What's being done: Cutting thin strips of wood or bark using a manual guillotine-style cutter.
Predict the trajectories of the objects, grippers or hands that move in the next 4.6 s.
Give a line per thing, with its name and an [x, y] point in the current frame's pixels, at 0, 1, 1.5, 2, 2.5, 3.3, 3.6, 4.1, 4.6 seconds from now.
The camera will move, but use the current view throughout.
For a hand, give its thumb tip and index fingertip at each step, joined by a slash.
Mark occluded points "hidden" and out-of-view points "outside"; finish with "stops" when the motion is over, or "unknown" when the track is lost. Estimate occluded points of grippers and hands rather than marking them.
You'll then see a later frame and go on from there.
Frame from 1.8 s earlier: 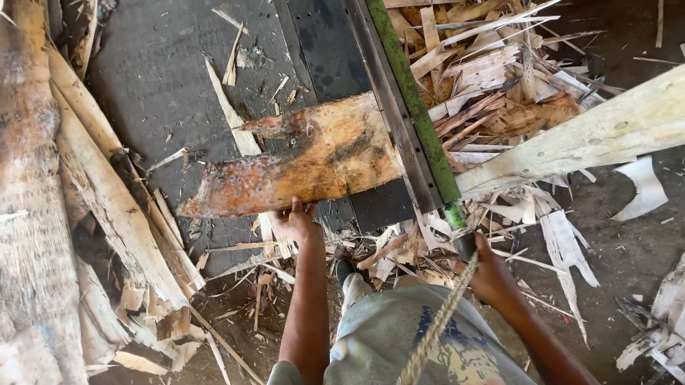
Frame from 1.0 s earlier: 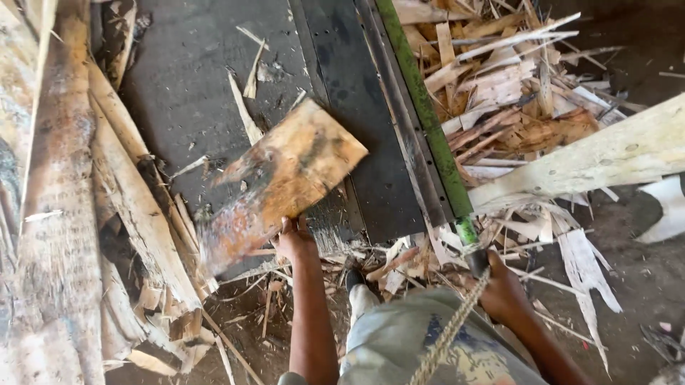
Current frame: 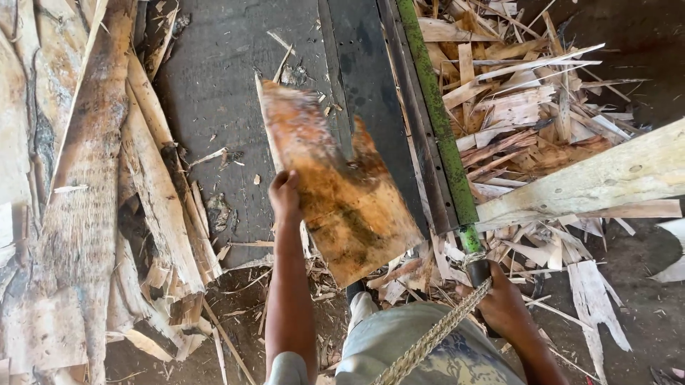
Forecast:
small notched orange-brown veneer piece: [334, 192] [355, 174] [364, 156] [358, 154] [343, 158] [361, 151] [373, 151] [382, 143] [382, 143]
green guillotine blade arm with handle: [436, 107] [440, 105] [432, 114] [415, 114] [443, 100] [444, 88] [449, 94] [441, 101] [442, 101]
left hand: [292, 171]/[293, 168] [343, 226]/[337, 219] [350, 209]/[339, 200] [345, 211]/[336, 203] [383, 205]/[349, 186] [327, 197]/[329, 188] [354, 204]/[346, 188] [362, 195]/[344, 179] [362, 192]/[342, 177]
right hand: [458, 289]/[477, 272] [463, 291]/[485, 271] [457, 292]/[474, 266] [446, 288]/[457, 269] [471, 286]/[490, 268] [479, 287]/[486, 261] [470, 287]/[486, 263] [468, 291]/[486, 269] [475, 293]/[492, 272]

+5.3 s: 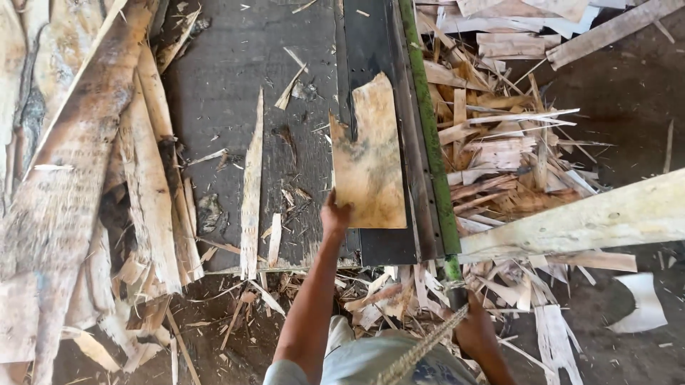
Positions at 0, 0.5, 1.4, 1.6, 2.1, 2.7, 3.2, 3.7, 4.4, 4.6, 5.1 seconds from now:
small notched orange-brown veneer piece: [369, 160] [351, 161] [311, 176] [314, 171] [313, 164] [347, 182] [344, 187] [340, 190] [349, 189] [362, 195] [361, 193]
green guillotine blade arm with handle: [428, 123] [432, 118] [447, 129] [440, 144] [436, 134] [442, 123] [439, 127] [437, 128] [440, 123] [439, 128] [441, 131]
left hand: [348, 202]/[333, 185] [315, 207]/[304, 199] [242, 177]/[230, 156] [247, 174]/[235, 154] [245, 164]/[241, 156] [347, 243]/[346, 219] [342, 247]/[307, 225] [342, 236]/[300, 225] [334, 236]/[319, 218] [338, 243]/[324, 224] [359, 269]/[350, 228]
right hand: [445, 310]/[456, 291] [449, 307]/[465, 290] [468, 314]/[486, 282] [453, 314]/[467, 297] [443, 308]/[463, 292] [450, 302]/[467, 291] [449, 302]/[466, 293] [446, 304]/[464, 291] stops

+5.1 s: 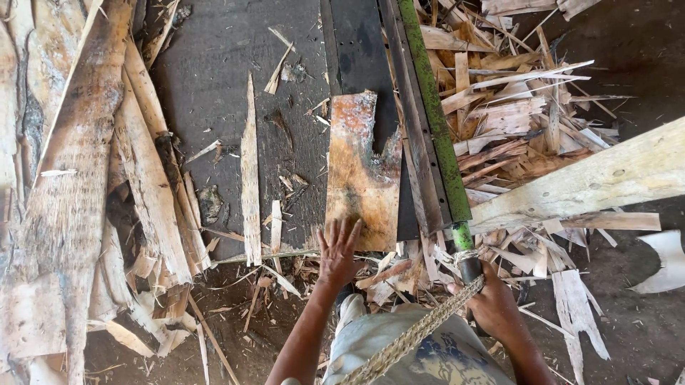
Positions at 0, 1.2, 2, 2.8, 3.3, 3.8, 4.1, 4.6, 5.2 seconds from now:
small notched orange-brown veneer piece: [362, 180] [325, 234] [387, 240] [391, 229] [379, 232] [372, 248] [362, 256] [350, 257] [368, 213]
green guillotine blade arm with handle: [437, 109] [452, 127] [431, 137] [434, 136] [446, 130] [455, 143] stops
left hand: [365, 255]/[354, 215] [257, 244]/[256, 249] [332, 242]/[332, 242] [327, 235]/[327, 237] [322, 236]/[320, 230] [301, 242]/[296, 235] [286, 255]/[283, 243] [264, 256]/[260, 240] [356, 260]/[353, 252]
right hand: [448, 284]/[468, 269] [460, 294]/[469, 272] [448, 278]/[462, 259] [444, 278]/[456, 263] [454, 278]/[465, 258] [471, 304]/[478, 273] [450, 301]/[455, 285] [463, 293]/[462, 283] [437, 282]/[433, 278]

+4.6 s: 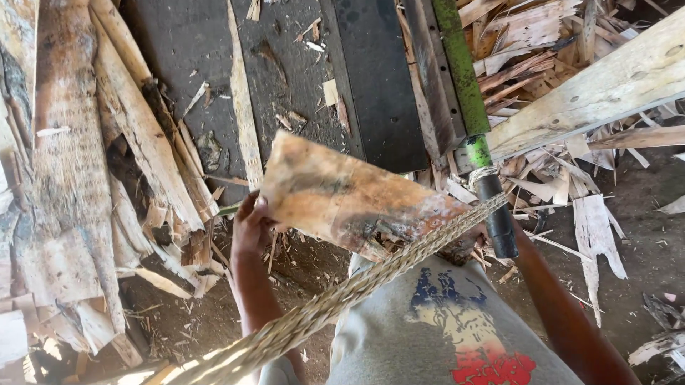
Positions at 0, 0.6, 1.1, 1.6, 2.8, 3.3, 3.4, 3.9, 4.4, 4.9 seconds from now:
small notched orange-brown veneer piece: [353, 198] [368, 150] [371, 149] [374, 147] [354, 157] [388, 129] [385, 126] [388, 95] [388, 83] [387, 78]
green guillotine blade arm with handle: [460, 53] [460, 53] [460, 53] [460, 53] [460, 53] [460, 53] [460, 53] [432, 19] [424, 24] [420, 40]
left hand: [263, 203]/[259, 189] [359, 199]/[356, 193] [360, 188]/[356, 188] [347, 174]/[339, 167] [331, 151]/[306, 135] [387, 186]/[371, 171] [384, 182]/[366, 166] [377, 142]/[360, 115] [381, 132]/[362, 101] [380, 137]/[365, 106]
right hand: [474, 225]/[473, 215] [446, 216]/[442, 213] [442, 213]/[432, 220] [430, 218]/[427, 218] [418, 224]/[416, 218] [421, 210]/[410, 218] [429, 217]/[421, 217] [467, 226]/[476, 188] [465, 218]/[476, 190] [444, 221]/[460, 198]

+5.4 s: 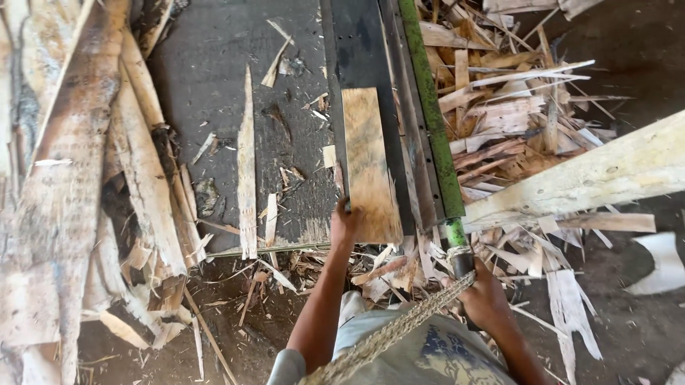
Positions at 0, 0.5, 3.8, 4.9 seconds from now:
small notched orange-brown veneer piece: [369, 164] [377, 202] hidden hidden
green guillotine blade arm with handle: [430, 105] [428, 54] stops
long tapered speckled veneer sheet: [66, 158] [66, 158] [66, 158] [21, 169]
left hand: [359, 215]/[351, 198] [369, 259]/[367, 250] outside [108, 311]/[106, 298]
right hand: [444, 280]/[457, 267] [459, 284]/[433, 267] [173, 325]/[172, 315] [133, 231]/[143, 208]

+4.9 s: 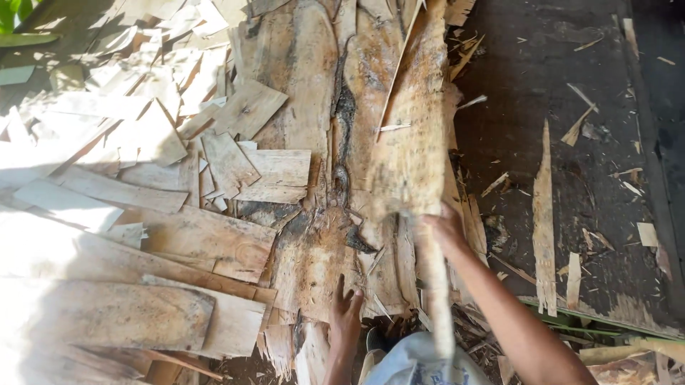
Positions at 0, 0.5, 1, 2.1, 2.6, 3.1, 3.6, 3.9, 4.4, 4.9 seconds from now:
long tapered speckled veneer sheet: [412, 134] [518, 184] [633, 221] outside outside outside outside outside outside outside
left hand: [360, 291]/[341, 276] [456, 248]/[436, 226] [500, 215]/[505, 214] [599, 265]/[568, 239] [577, 216]/[569, 220] outside/[680, 167] [645, 268]/[613, 239] [650, 293]/[633, 290] [625, 286]/[609, 268] [624, 277]/[615, 253]
right hand: [425, 219]/[429, 201] [547, 335]/[558, 324] [575, 382]/[579, 370] outside unknown

